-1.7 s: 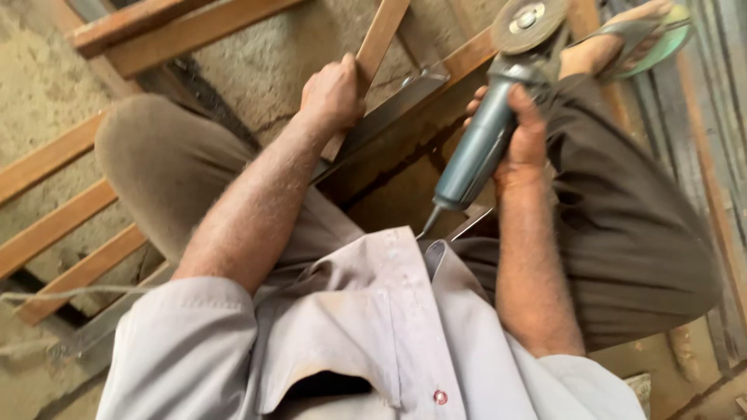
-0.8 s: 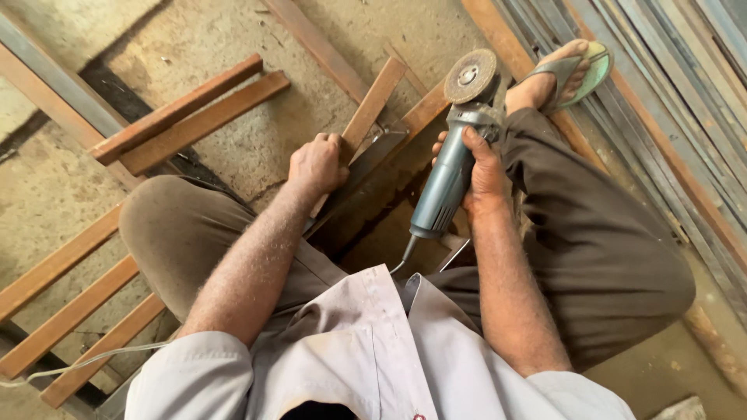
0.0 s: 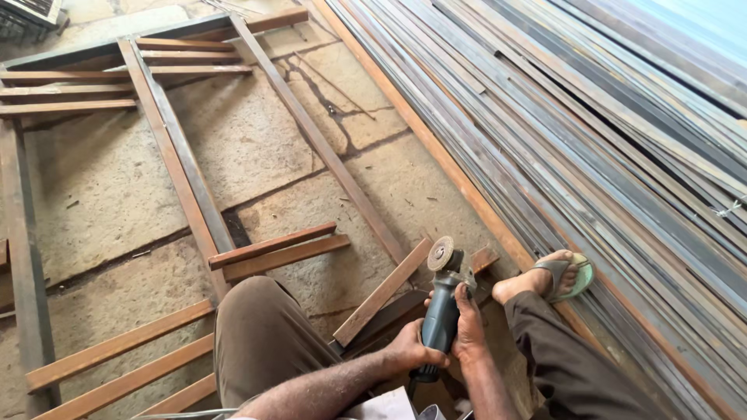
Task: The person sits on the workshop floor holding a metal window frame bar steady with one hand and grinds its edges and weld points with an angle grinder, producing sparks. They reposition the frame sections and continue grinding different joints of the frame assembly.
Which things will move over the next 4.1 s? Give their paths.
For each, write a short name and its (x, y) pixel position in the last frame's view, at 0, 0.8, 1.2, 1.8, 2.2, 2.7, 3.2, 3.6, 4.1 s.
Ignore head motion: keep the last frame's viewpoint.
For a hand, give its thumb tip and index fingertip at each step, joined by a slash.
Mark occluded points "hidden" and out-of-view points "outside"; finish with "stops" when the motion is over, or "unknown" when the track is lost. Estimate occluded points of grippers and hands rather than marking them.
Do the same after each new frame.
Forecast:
blue corded angle grinder: (441, 310) (435, 306) (431, 304) (435, 308) (439, 319) (442, 324) (430, 316) (426, 312) (420, 313)
left hand: (446, 361)/(443, 334) (448, 344)/(442, 337) (440, 344)/(430, 324) (444, 361)/(433, 340) (446, 369)/(426, 346) (446, 371)/(428, 351) (439, 353)/(432, 341) (436, 352)/(430, 342) (432, 351)/(426, 337)
right hand: (465, 286)/(442, 286) (464, 282)/(431, 287) (460, 283)/(434, 283) (461, 295)/(435, 294) (472, 305)/(442, 303) (473, 310)/(442, 313) (449, 297)/(429, 300) (450, 292)/(426, 295) (443, 289)/(426, 289)

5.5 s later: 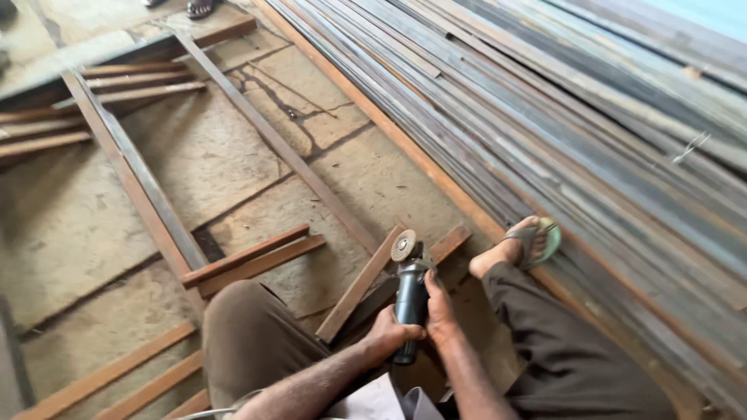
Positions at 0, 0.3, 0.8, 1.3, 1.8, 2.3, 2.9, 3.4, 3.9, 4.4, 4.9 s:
blue corded angle grinder: (410, 295) (410, 299) (420, 303) (430, 305) (452, 272) (442, 266) (440, 268) (435, 260) (445, 271) (436, 282) (425, 280)
left hand: (424, 333)/(419, 318) (423, 337)/(414, 320) (432, 349)/(411, 331) (441, 350)/(435, 335) (368, 319)/(345, 295) (363, 325)/(360, 319) (362, 327)/(361, 321) (362, 331)/(362, 326) (360, 323)/(359, 316) (360, 325)/(352, 313) (358, 322)/(351, 307)
right hand: (432, 266)/(412, 272) (432, 272)/(407, 279) (447, 284)/(420, 291) (457, 278)/(423, 294) (437, 269)/(448, 263) (425, 271)/(450, 247) (426, 275)/(452, 245) (423, 268)/(452, 231) (431, 279)/(454, 252) (427, 291)/(450, 259) (417, 290)/(437, 258)

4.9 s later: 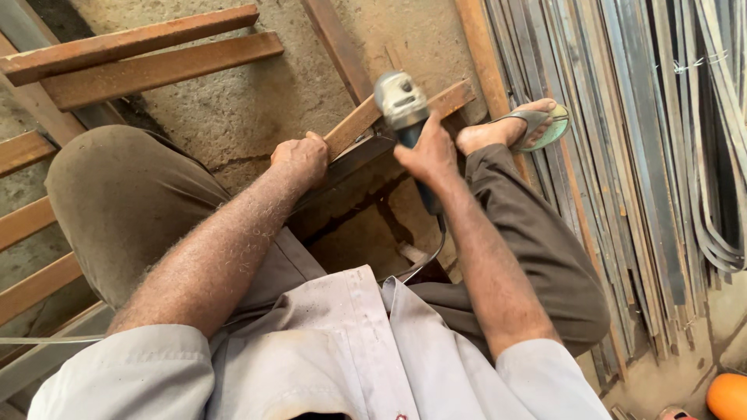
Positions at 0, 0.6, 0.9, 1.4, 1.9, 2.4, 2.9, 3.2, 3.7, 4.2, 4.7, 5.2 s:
blue corded angle grinder: (411, 136) (401, 146) (431, 133) (412, 156) (394, 155) (400, 154) (436, 126) (442, 144) (443, 142) (433, 152) (419, 166) (418, 163)
left hand: (314, 164)/(304, 142) (315, 166)/(307, 131) stops
right hand: (400, 146)/(433, 112) (391, 159)/(420, 125) (416, 137)/(455, 107) (401, 169)/(432, 135) (384, 171)/(415, 132) (391, 168)/(424, 131) (415, 126)/(455, 99) (421, 145)/(454, 120) (424, 146)/(450, 122) (414, 157)/(445, 131) (404, 175)/(434, 145) (405, 171)/(435, 143)

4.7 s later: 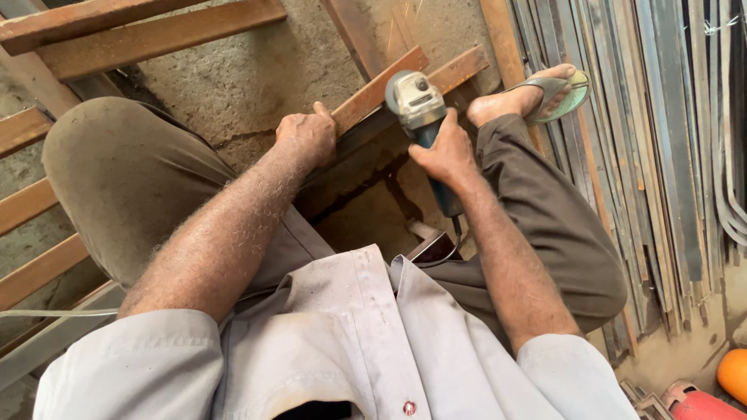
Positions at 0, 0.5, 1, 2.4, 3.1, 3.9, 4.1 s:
blue corded angle grinder: (427, 138) (426, 134) (396, 146) (371, 157) (394, 156) (433, 129) (445, 114)
short rusty metal bar: (358, 107) (358, 107) (346, 114) (349, 113) (347, 114) stops
left hand: (320, 142)/(315, 101) (318, 143)/(314, 102) (297, 159)/(294, 159) (295, 163)/(293, 160) stops
right hand: (411, 147)/(443, 115) (412, 143)/(444, 113) (388, 161)/(414, 122) (366, 173)/(386, 134) (384, 170)/(408, 132) (414, 134)/(448, 105) (424, 115)/(459, 90)

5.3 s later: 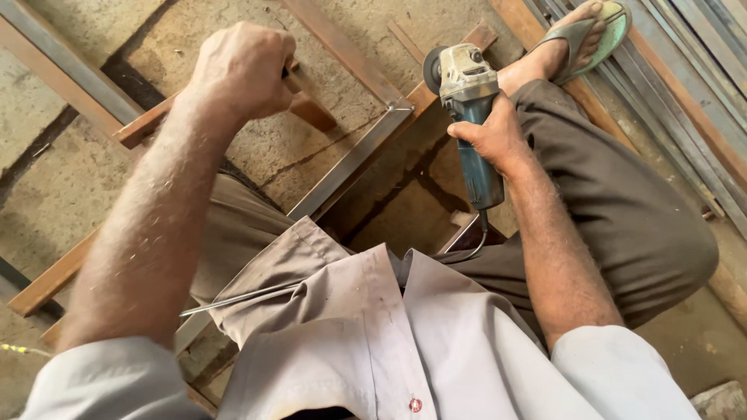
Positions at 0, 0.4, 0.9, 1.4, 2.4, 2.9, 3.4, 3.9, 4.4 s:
blue corded angle grinder: (473, 121) (481, 128) (491, 124) (477, 127) (444, 116) (443, 106) (454, 105) (465, 104) (467, 93)
short rusty metal bar: (292, 91) (362, 52) (375, 71) (368, 129) (377, 125) stops
left hand: (289, 81)/(277, 71) (376, 56)/(361, 45) (375, 87)/(356, 75) (355, 144)/(344, 135) (370, 157)/(361, 154) stops
right hand: (454, 127)/(468, 96) (463, 133)/(479, 106) (472, 127)/(491, 99) (457, 132)/(475, 105) (433, 129)/(457, 90) (433, 119)/(459, 77) (439, 116)/(466, 80) (448, 111)/(477, 75) (450, 101)/(484, 62)

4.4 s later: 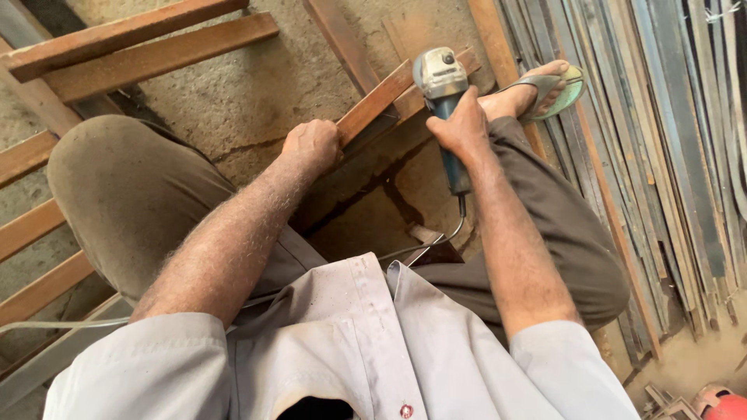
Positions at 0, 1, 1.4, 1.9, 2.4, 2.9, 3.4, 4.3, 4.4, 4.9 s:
blue corded angle grinder: (446, 114) (442, 100) (437, 112) (422, 137) (445, 107) (435, 123) (447, 123) (421, 142) (433, 125) (434, 155)
left hand: (337, 156)/(333, 149) (337, 158)/(332, 152) (340, 159)/(332, 151) (339, 158)/(330, 150) (339, 159)/(332, 150) (339, 159)/(331, 151) (339, 157)/(331, 148) (338, 157)/(330, 148) (339, 157)/(329, 147) (327, 160)/(321, 137)
right hand: (430, 118)/(466, 89) (424, 104)/(464, 70) (422, 118)/(458, 83) (411, 150)/(441, 115) (428, 109)/(462, 85) (421, 128)/(454, 97) (430, 126)/(465, 99) (408, 149)/(439, 116) (417, 129)/(452, 100) (418, 162)/(452, 133)

